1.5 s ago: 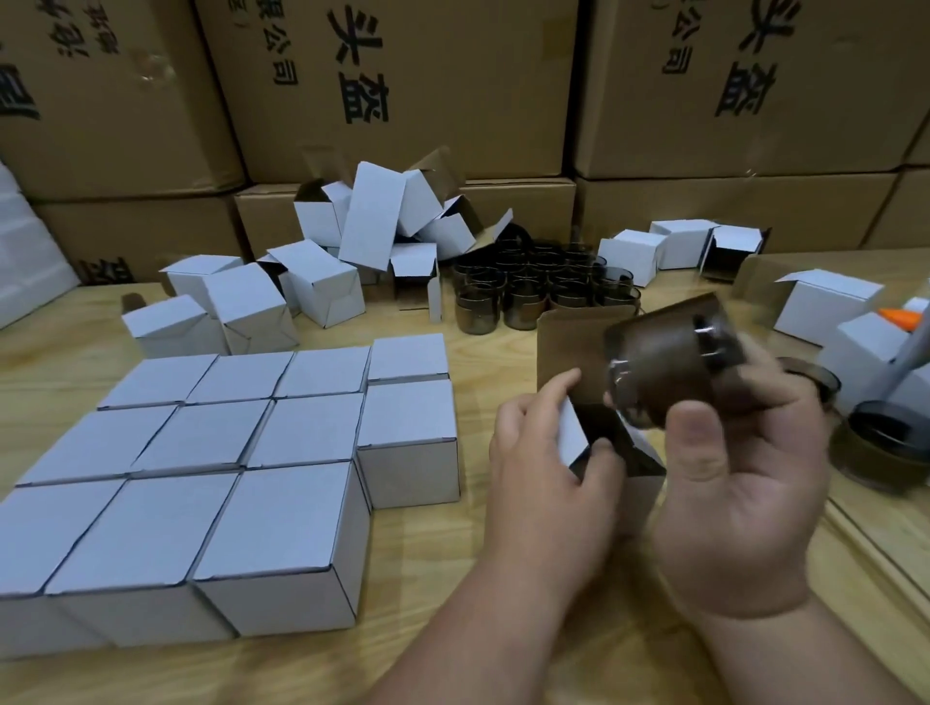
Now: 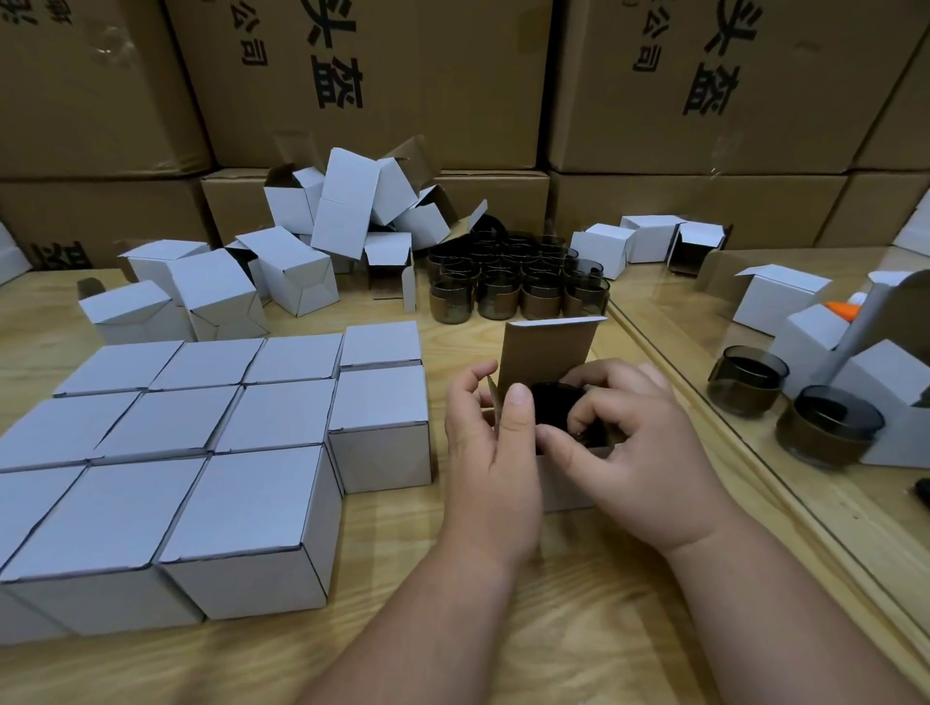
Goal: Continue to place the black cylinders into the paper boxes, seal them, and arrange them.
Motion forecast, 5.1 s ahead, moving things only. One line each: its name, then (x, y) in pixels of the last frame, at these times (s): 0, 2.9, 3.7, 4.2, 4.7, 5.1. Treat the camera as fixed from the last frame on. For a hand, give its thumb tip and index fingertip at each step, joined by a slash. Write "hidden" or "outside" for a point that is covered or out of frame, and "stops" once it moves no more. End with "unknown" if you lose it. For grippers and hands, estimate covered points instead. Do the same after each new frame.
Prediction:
white paper box: (557, 443) hidden hidden (378, 483) stops

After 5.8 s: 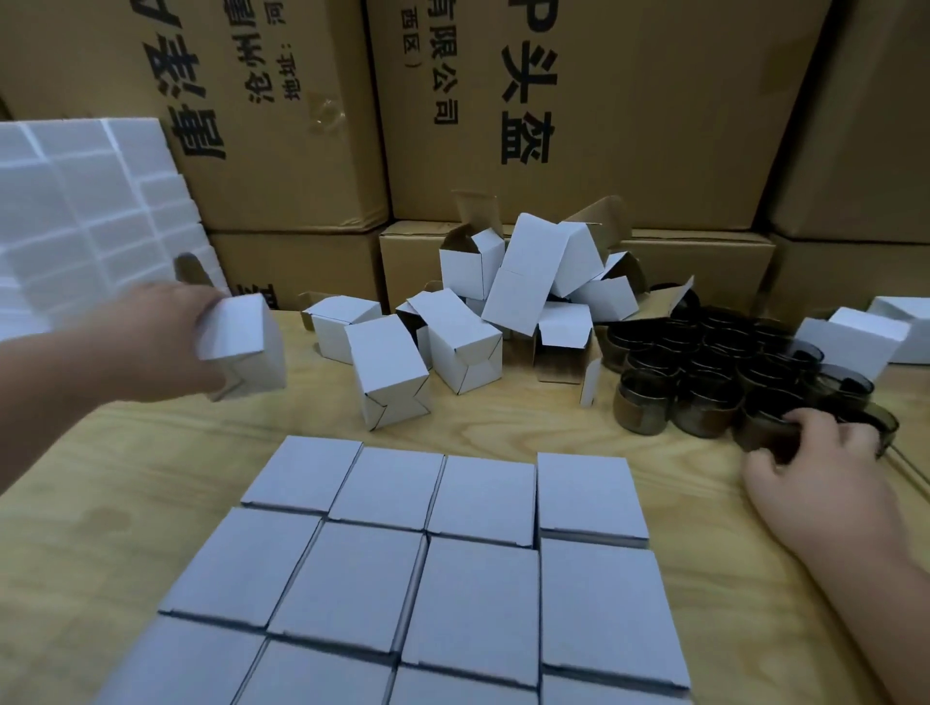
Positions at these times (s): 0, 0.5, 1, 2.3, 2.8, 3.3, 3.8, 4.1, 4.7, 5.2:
white paper box: (240, 346) (481, 500) outside outside outside outside outside outside outside hidden
black glass cylinder: (770, 422) outside outside outside outside outside hidden hidden hidden hidden

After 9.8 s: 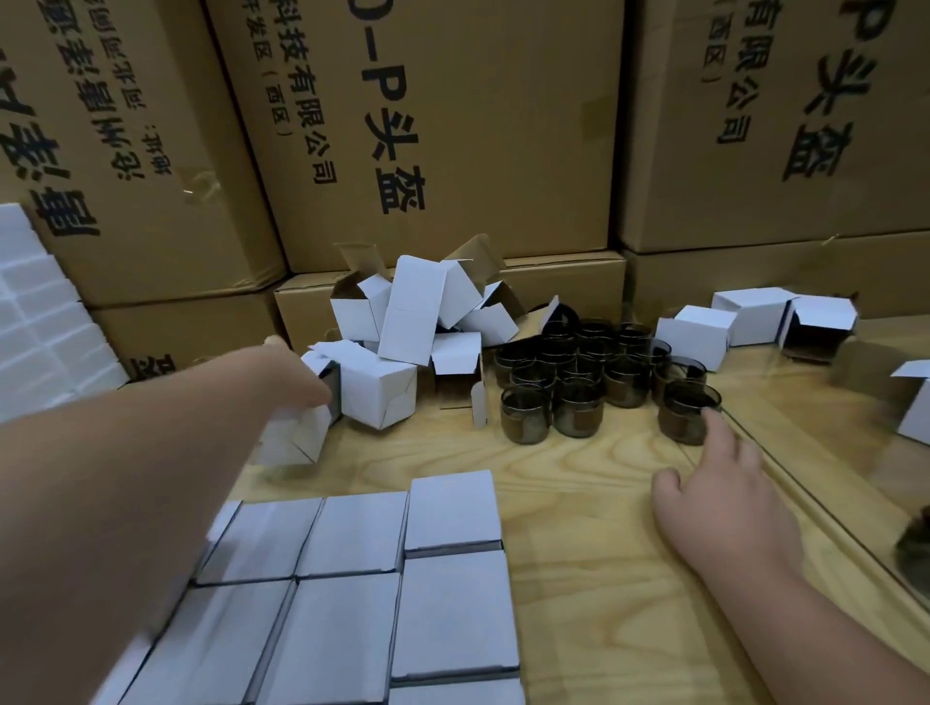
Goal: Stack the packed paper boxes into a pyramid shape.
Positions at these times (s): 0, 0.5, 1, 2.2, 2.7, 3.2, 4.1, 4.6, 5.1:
white paper box: (294, 429) (485, 485) outside (751, 623) (747, 619) (726, 611) (754, 632) (761, 617) (797, 631)
black glass cylinder: (687, 411) (700, 435) (824, 524) (806, 603) (880, 597) (822, 590) (753, 566) (747, 599) (796, 629)
left hand: (320, 393)/(271, 356) (464, 613)/(370, 215) outside/(773, 658) (740, 668)/(675, 568) (833, 683)/(766, 554) (771, 636)/(693, 572) (769, 635)/(706, 546) (790, 654)/(710, 525) (806, 678)/(720, 520)
right hand: (676, 469)/(712, 412) (686, 455)/(712, 440) (889, 541)/(824, 534) (900, 679)/(848, 644) outside/(899, 610) (875, 641)/(866, 633) (739, 622)/(779, 630) (799, 602)/(753, 579) (812, 561)/(803, 518)

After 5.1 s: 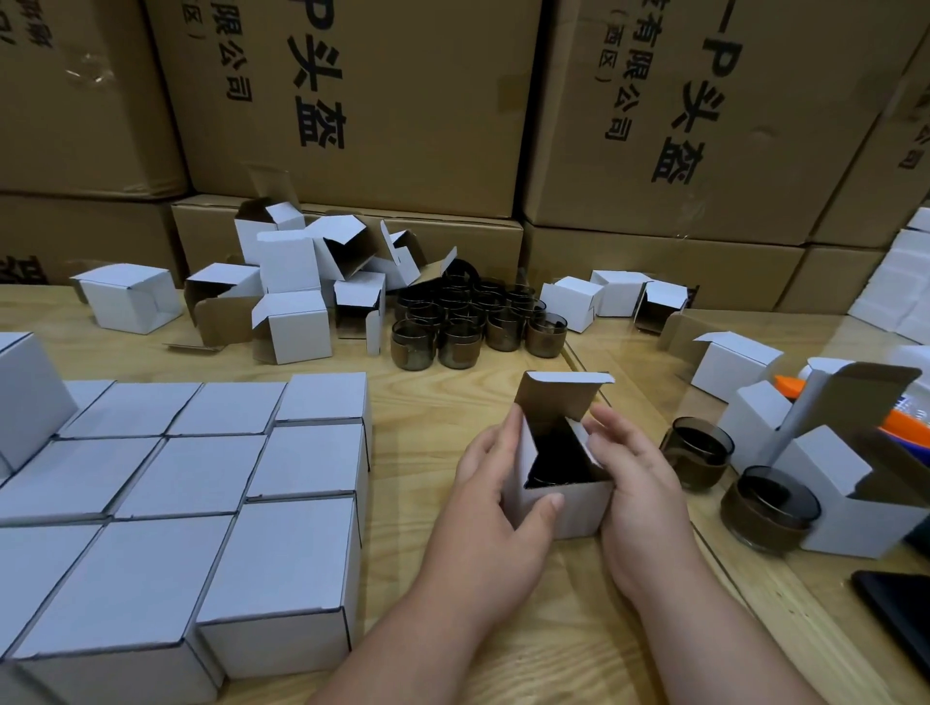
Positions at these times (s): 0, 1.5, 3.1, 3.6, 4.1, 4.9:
white paper box: (559, 472) (536, 468) hidden hidden hidden hidden
left hand: (557, 499)/(523, 398) (504, 450)/(497, 421) unknown
right hand: (588, 438)/(585, 407) (553, 468)/(563, 448) unknown

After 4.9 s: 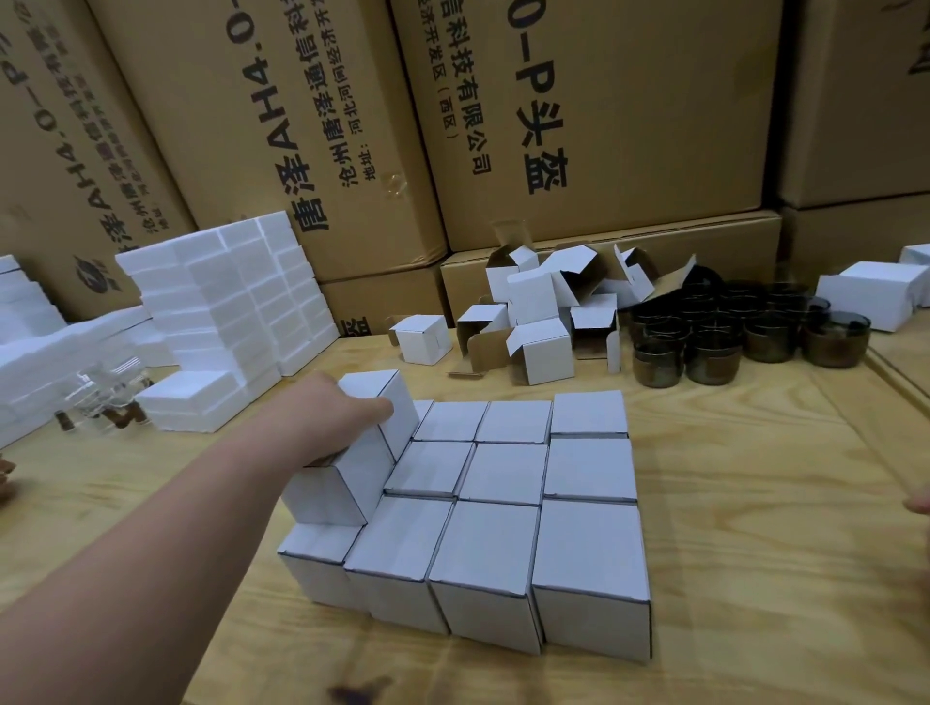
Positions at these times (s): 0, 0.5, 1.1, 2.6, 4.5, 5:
white paper box: (545, 350) (545, 350) (545, 350) (545, 350) (866, 517) hidden

